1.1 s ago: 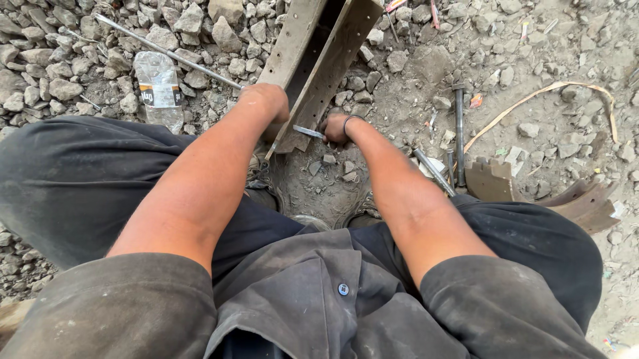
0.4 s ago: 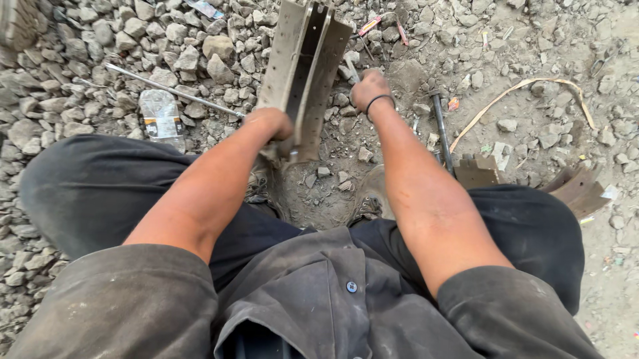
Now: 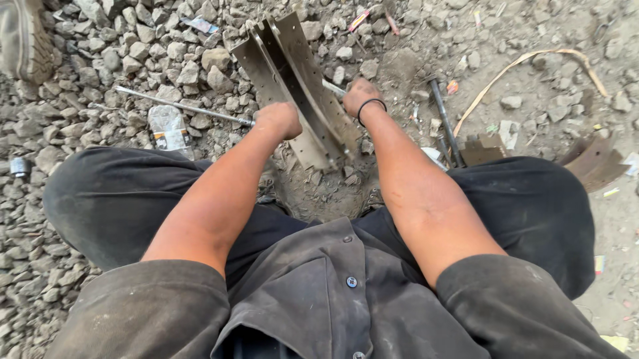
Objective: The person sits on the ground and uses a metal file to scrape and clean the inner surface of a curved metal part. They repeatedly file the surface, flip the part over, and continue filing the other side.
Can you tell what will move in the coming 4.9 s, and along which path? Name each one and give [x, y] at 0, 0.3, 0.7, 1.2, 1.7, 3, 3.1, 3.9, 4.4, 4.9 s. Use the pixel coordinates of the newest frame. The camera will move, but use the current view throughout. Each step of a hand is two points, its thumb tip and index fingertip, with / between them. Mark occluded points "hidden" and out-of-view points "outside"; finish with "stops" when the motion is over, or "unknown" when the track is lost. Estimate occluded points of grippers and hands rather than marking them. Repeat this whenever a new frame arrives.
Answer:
curved metal brake shoe: [297, 92] [297, 92] [297, 92] [299, 97] [282, 107] [309, 114] [310, 110] [320, 107] [313, 111] [309, 107]
flat metal file: [335, 89] [323, 87] [345, 104] [349, 117] [350, 108] [395, 60] [401, 40] [357, 40] [351, 44] [352, 47]
left hand: [291, 126]/[288, 124] [278, 123]/[276, 117] [266, 86]/[246, 64] [265, 54]/[223, 24] [223, 45]/[219, 63] [258, 87]/[218, 80] [262, 84]/[221, 80] [268, 76]/[230, 69] [267, 101]/[226, 81] [269, 100]/[228, 79]
right hand: [350, 94]/[351, 92] [340, 96]/[340, 96] [357, 109]/[366, 107] [357, 126]/[361, 129] [356, 121]/[360, 121] [392, 77]/[392, 81] [397, 63]/[396, 67] [389, 35]/[395, 34] [361, 58]/[366, 60] [359, 57]/[362, 62]

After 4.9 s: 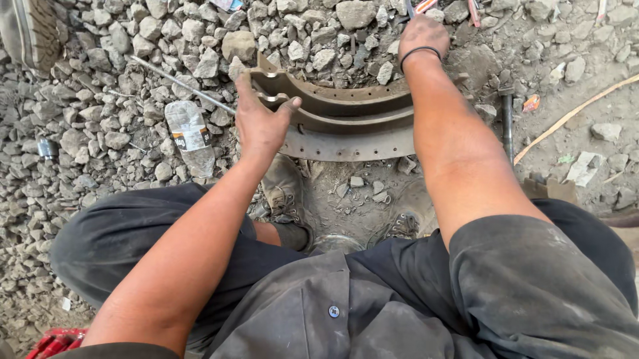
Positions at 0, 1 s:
curved metal brake shoe: [342, 122] [360, 98]
flat metal file: [410, 10] [438, 62]
left hand: [297, 101]/[251, 73] [313, 46]/[265, 16]
right hand: [416, 24]/[419, 30] [447, 71]/[452, 63]

